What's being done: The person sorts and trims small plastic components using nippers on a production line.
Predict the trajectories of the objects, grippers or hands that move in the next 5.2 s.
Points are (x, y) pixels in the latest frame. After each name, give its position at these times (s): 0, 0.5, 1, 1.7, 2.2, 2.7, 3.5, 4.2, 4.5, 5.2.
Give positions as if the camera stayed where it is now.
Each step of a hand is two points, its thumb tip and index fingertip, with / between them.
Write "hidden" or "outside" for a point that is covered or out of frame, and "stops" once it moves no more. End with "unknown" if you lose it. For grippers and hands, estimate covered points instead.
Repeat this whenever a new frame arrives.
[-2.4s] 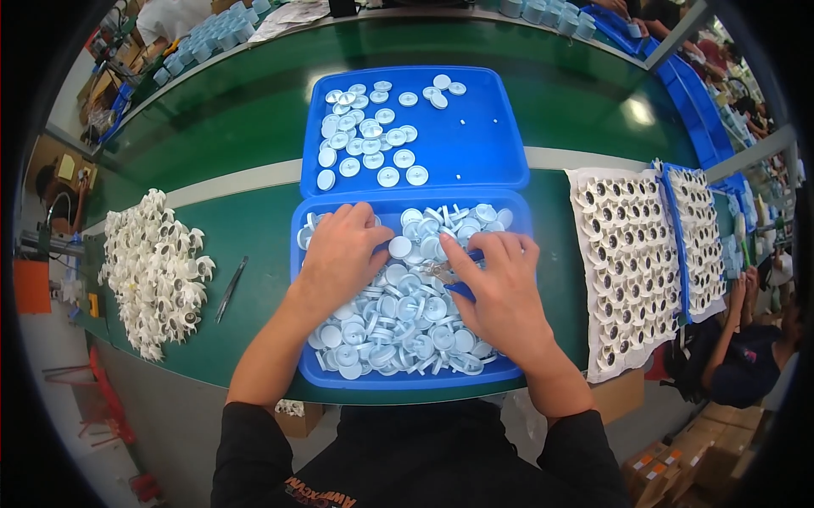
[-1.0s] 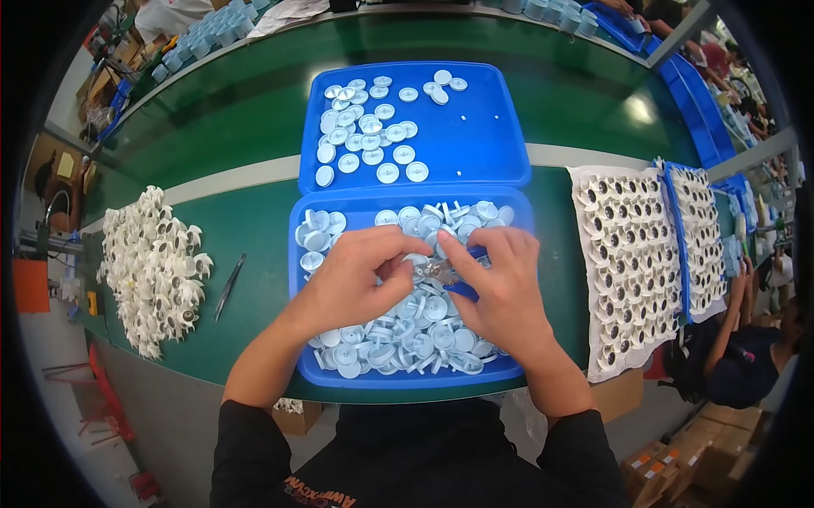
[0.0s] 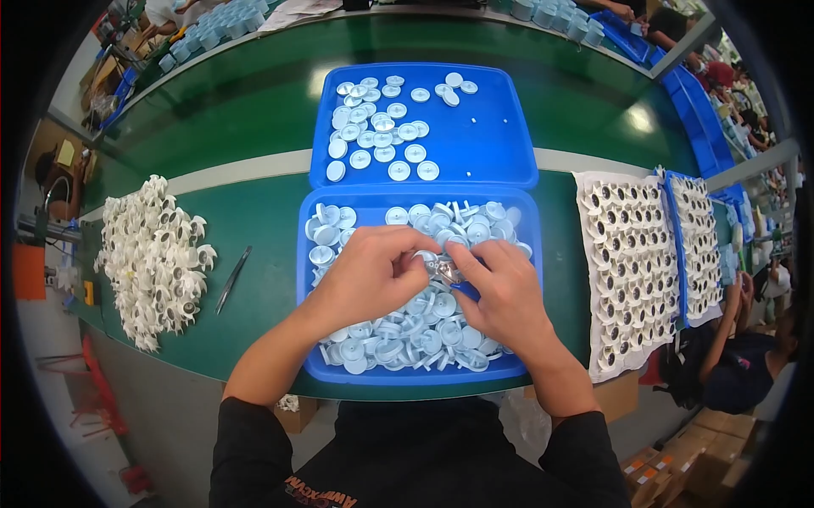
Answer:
light blue plastic disc: hidden hidden hidden (429, 253) (435, 264) (437, 265) (436, 268) hidden hidden hidden
left hand: (413, 262)/(434, 250) (375, 202)/(373, 183) (377, 266)/(370, 248) (394, 253)/(415, 247) (405, 270)/(426, 267) (403, 274)/(424, 271) (401, 277)/(423, 272) (384, 215)/(383, 185) (389, 240)/(384, 218) (436, 277)/(446, 245)
right hand: (458, 288)/(447, 246) (457, 290)/(444, 249) (470, 282)/(447, 243) (451, 286)/(444, 232) (449, 299)/(440, 248) (451, 303)/(438, 251) (452, 300)/(440, 259) (460, 279)/(456, 244) (464, 285)/(454, 242) (469, 280)/(456, 231)

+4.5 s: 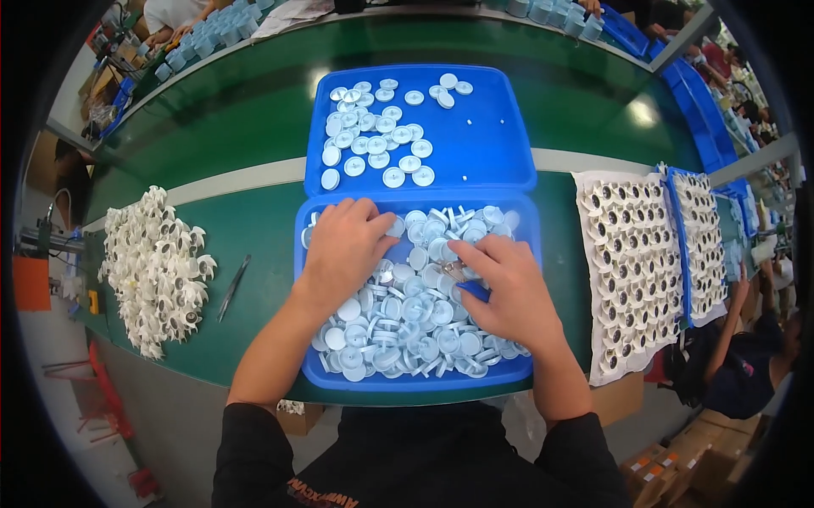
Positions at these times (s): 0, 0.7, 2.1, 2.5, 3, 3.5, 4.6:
light blue plastic disc: hidden hidden (376, 241) (388, 241) (424, 252) (428, 258) (426, 262)
left hand: (389, 246)/(383, 225) (434, 284)/(444, 252) (370, 252)/(362, 219) (382, 250)/(380, 236) (414, 258)/(412, 258) (420, 267)/(401, 280) (420, 270)/(394, 284)

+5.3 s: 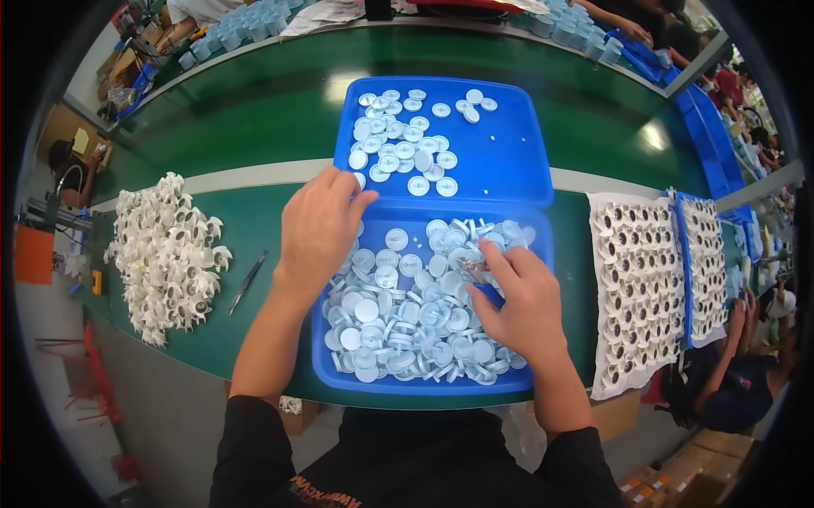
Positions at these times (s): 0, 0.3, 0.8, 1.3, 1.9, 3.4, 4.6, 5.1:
blue-handled nippers: (481, 276) (476, 276) (475, 279) (467, 283) (466, 285) (482, 281) (480, 279) (472, 281)
light blue plastic disc: hidden (366, 233) (404, 236) (436, 262) (437, 265) (458, 267) (352, 142) (352, 142)
light blue plastic disc: hidden hidden hidden hidden hidden hidden (401, 227) (439, 249)
left hand: (370, 200)/(350, 185) (357, 243)/(348, 225) (402, 233)/(390, 245) (432, 255)/(406, 271) (430, 256)/(408, 272) (460, 285)/(472, 237) (396, 237)/(388, 234) (439, 274)/(419, 279)
right hand: (478, 291)/(480, 243) (474, 299)/(492, 239) (479, 296)/(483, 248) (469, 302)/(475, 244) (465, 303)/(473, 245) (468, 304)/(466, 262) (474, 294)/(476, 248) (466, 297)/(470, 251)

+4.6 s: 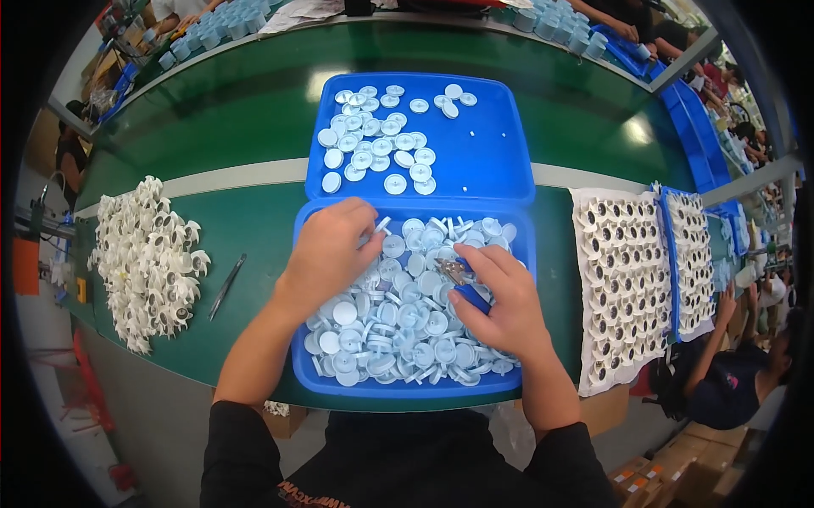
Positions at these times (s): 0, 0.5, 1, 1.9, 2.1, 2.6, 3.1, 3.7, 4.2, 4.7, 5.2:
light blue plastic disc: (382, 227) (420, 250) (428, 267) (425, 260) (425, 263) (426, 265) (414, 266) (350, 134) stops
light blue plastic disc: hidden hidden hidden hidden hidden hidden hidden hidden (406, 249) (426, 266) (426, 268)
left hand: (375, 238)/(367, 235) (419, 276)/(399, 282) (429, 284)/(442, 256) (430, 279)/(439, 236) (429, 281)/(440, 241) (428, 283)/(443, 246) (412, 282)/(426, 246) (393, 267)/(393, 238) (408, 262)/(406, 236) (437, 285)/(443, 248) (436, 286)/(436, 255)

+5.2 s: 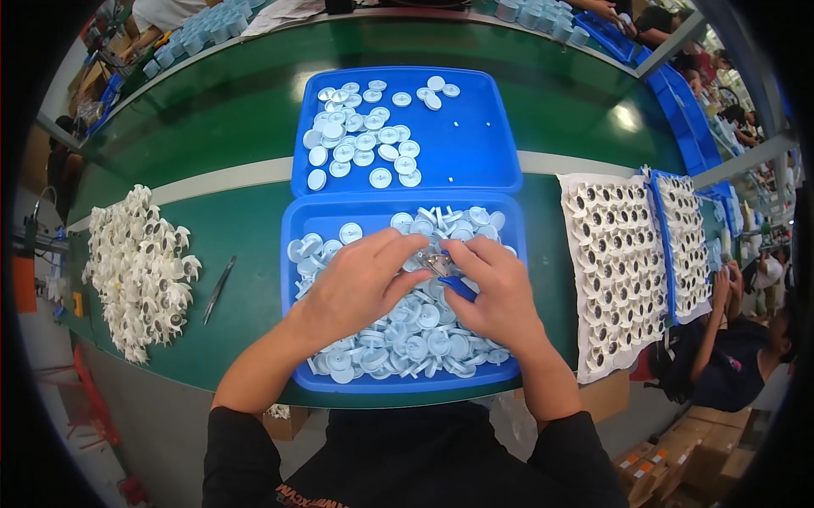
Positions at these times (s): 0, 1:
light blue plastic disc: (415, 259) (367, 157)
left hand: (425, 277)/(424, 245) (399, 301)/(403, 281)
right hand: (446, 289)/(442, 246) (457, 275)/(457, 234)

